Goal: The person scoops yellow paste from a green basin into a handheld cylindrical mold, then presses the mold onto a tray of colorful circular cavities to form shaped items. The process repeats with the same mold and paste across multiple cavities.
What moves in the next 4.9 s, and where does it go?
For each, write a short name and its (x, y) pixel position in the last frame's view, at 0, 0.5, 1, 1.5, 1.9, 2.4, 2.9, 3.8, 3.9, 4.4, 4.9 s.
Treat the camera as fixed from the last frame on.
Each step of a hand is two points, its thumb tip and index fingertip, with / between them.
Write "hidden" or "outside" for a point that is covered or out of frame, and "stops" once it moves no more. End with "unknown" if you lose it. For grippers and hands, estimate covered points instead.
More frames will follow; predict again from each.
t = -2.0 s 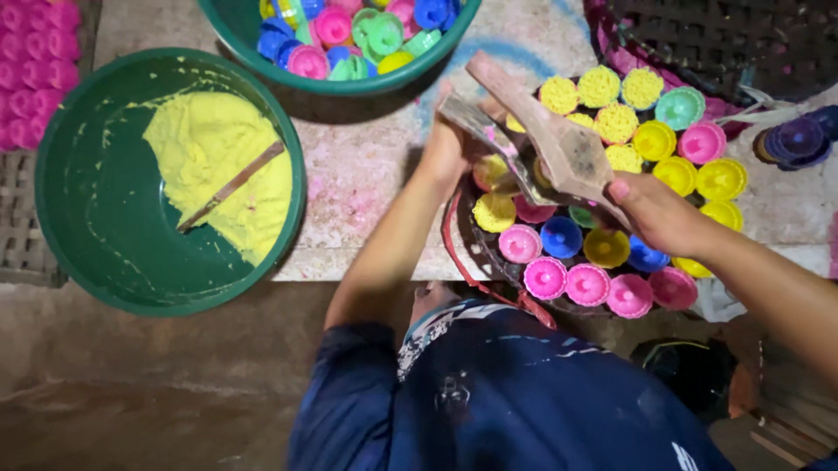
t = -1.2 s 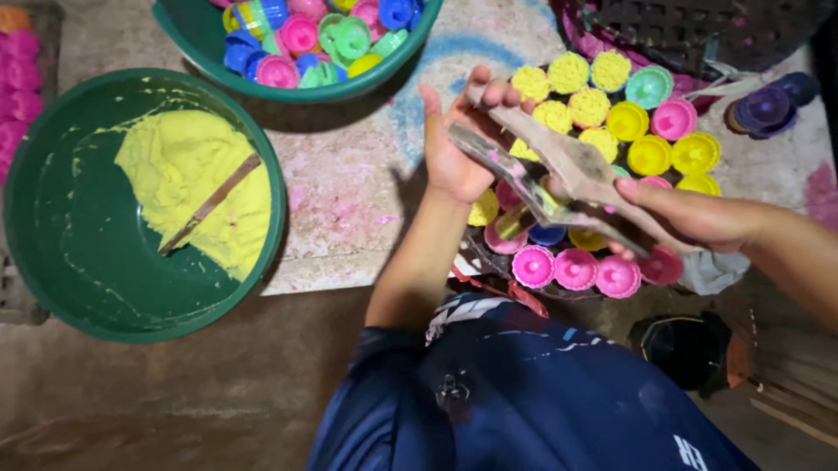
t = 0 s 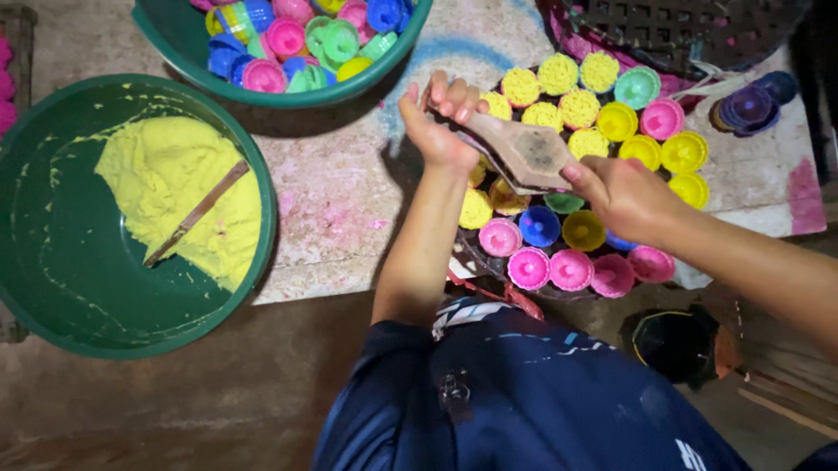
wooden hand press with brass cylinder: (530, 157) (536, 159) (554, 150) (785, 187) (798, 239) (794, 239) (743, 253) (755, 263) (765, 266) (639, 233) outside
round woven tray of colorful cups: (583, 179) (583, 179) (583, 179) (583, 179) (580, 174) (576, 158) (553, 164) (539, 134) (538, 134) (534, 99) (534, 99)
left hand: (415, 84)/(437, 103) (425, 81)/(444, 99) (480, 127)/(500, 125) (449, 220)/(440, 181) (491, 248)/(470, 202) (488, 217)/(479, 172) (490, 238)/(477, 188) (479, 218)/(463, 172) (476, 212)/(461, 168) (526, 310)/(515, 269) outside
right hand: (571, 167)/(579, 188) (580, 163)/(586, 185) (616, 161)/(614, 191) (745, 231)/(743, 210) (723, 253)/(766, 247) (712, 241)/(735, 237) (684, 250)/(678, 241) (694, 266)/(682, 257) (703, 268)/(689, 258) (652, 291)/(654, 276) outside

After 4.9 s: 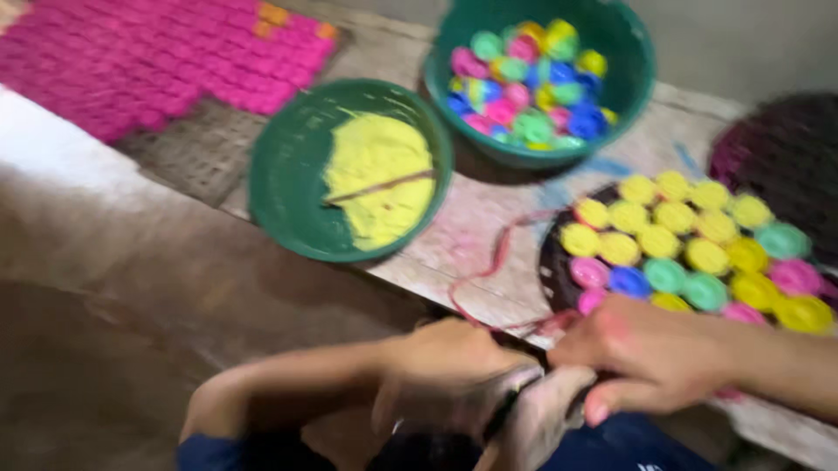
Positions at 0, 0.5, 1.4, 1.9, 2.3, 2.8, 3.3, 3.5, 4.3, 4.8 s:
wooden hand press with brass cylinder: (511, 412) (301, 249) (255, 162) (249, 156) (278, 145) (318, 156) (301, 136) (299, 136) (283, 113) (338, 151)
flat wooden spatula: (380, 187) (380, 187) (382, 153) (394, 171) (406, 166) (380, 169) (369, 165) (372, 157) (372, 175) (449, 150)
left hand: (505, 399)/(539, 374) (270, 262)/(288, 240) (288, 170)/(275, 159) (279, 161)/(265, 152) (289, 157)/(255, 126) (334, 177)/(315, 140) (317, 160)/(296, 126) (308, 154)/(288, 122) (300, 134)/(255, 101) (343, 176)/(331, 132)
right hand: (588, 422)/(557, 355) (380, 220)/(379, 203) (377, 141)/(370, 136) (385, 169)/(384, 159) (391, 140)/(386, 148) (364, 150)/(351, 141) (356, 154)/(349, 141) (353, 142)/(339, 128) (361, 168)/(347, 146) (358, 154)/(357, 147)

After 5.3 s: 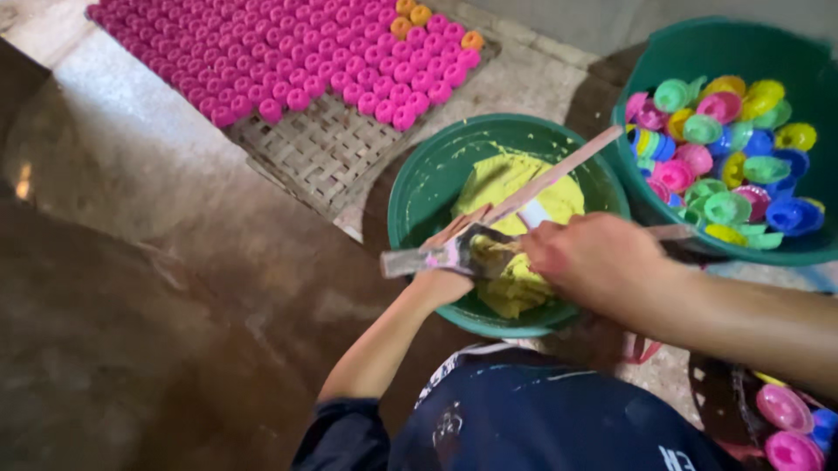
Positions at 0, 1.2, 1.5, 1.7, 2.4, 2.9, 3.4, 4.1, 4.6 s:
wooden hand press with brass cylinder: (491, 235) (582, 239) (755, 377) outside outside outside outside outside outside
flat wooden spatula: (524, 242) (495, 252) stops
left hand: (494, 261)/(488, 213) (543, 290)/(555, 282) (681, 409)/(688, 366) outside/(768, 444) outside (754, 421)/(765, 414) outside (758, 283)/(784, 279) (755, 270)/(782, 274)
right hand: (556, 258)/(547, 246) (701, 242)/(663, 157) outside outside outside outside outside outside outside

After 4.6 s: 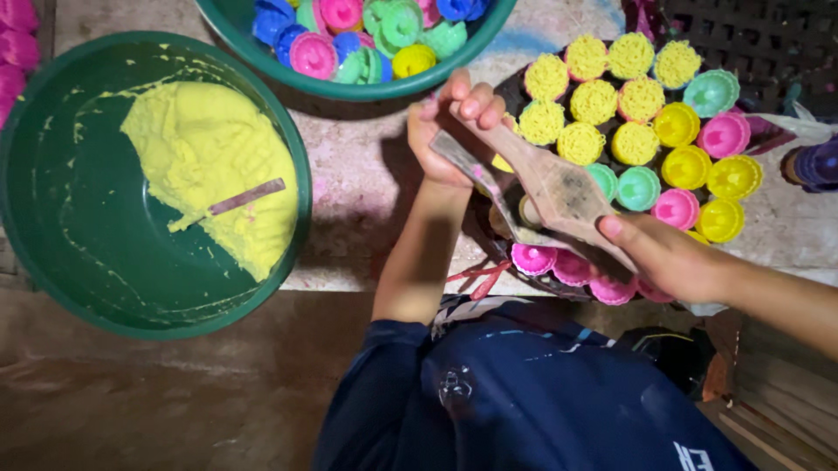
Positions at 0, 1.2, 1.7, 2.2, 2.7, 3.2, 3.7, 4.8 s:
wooden hand press with brass cylinder: (553, 199) (587, 182) (649, 162) (617, 180) (604, 168) (613, 161) (614, 163) (668, 145)
left hand: (431, 107)/(457, 99) (477, 88)/(524, 85) (501, 227)/(510, 182) (501, 79)/(536, 96) (503, 65)/(524, 89) (520, 53)/(539, 79) (523, 54)/(539, 78) (614, 131)/(617, 90)
right hand: (612, 220)/(591, 245) (648, 210)/(621, 234) (721, 212)/(649, 226) (666, 191)/(656, 244) (649, 192)/(642, 222) (657, 183)/(651, 209) (664, 182)/(661, 220) (738, 180)/(693, 230)

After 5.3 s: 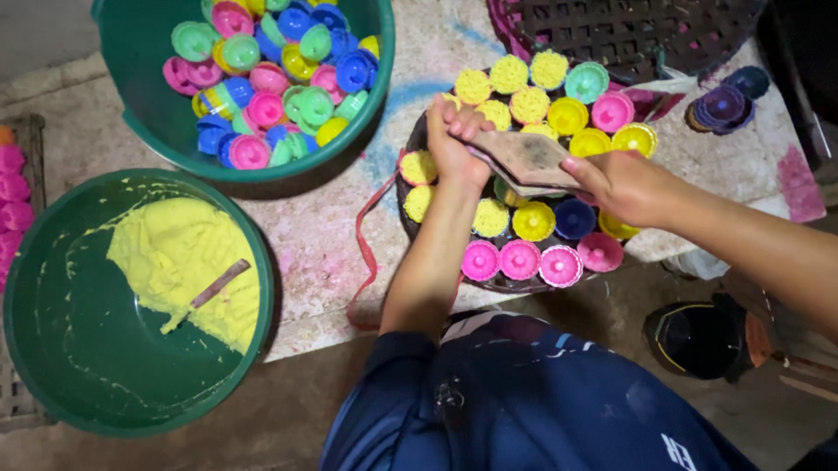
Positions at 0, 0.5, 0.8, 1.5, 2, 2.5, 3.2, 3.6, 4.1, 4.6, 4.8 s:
wooden hand press with brass cylinder: (526, 164) (527, 163) (544, 149) (638, 136) (715, 194) (714, 195) (729, 204) (726, 197) (724, 196) (495, 407) outside
left hand: (436, 97)/(448, 121) (445, 99)/(450, 121) (457, 92)/(475, 108) (508, 191)/(522, 149) (509, 203)/(530, 179) (527, 198)/(532, 191) (521, 191)/(515, 188) (511, 179)/(509, 179) (517, 199)/(528, 184) (560, 405)/(584, 361) outside/(459, 445)
right hand: (569, 165)/(585, 196) (568, 169)/(585, 190) (590, 157)/(597, 180) (681, 188)/(622, 201) (737, 245)/(673, 235) (735, 250)/(673, 242) (744, 250)/(686, 244) (742, 248)/(686, 238) (735, 252)/(682, 239) (557, 401)/(549, 336) outside/(437, 415)

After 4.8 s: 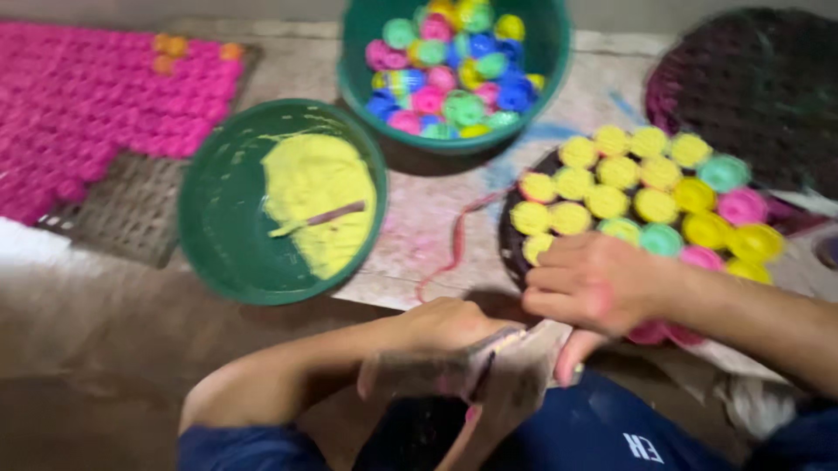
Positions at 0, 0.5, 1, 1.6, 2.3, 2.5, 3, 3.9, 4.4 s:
wooden hand press with brass cylinder: (504, 373) (315, 314) (236, 223) (245, 223) (224, 206) (239, 192) (317, 202) (251, 174) (317, 175)
flat wooden spatula: (319, 218) (319, 218) (327, 196) (347, 198) (371, 200) (366, 184) (371, 163) (327, 176) (319, 172)
left hand: (512, 397)/(531, 375) (294, 343)/(305, 321) (276, 249)/(277, 237) (285, 229)/(259, 218) (260, 214)/(231, 202) (243, 202)/(219, 179) (335, 221)/(319, 186) (286, 185)/(226, 153) (335, 201)/(283, 154)
right hand: (551, 389)/(541, 318) (400, 316)/(415, 289) (348, 183)/(345, 169) (308, 160)/(317, 158) (390, 191)/(381, 195) (406, 170)/(387, 170) (345, 198)/(339, 194) (358, 190)/(338, 163) (339, 181)/(332, 178)

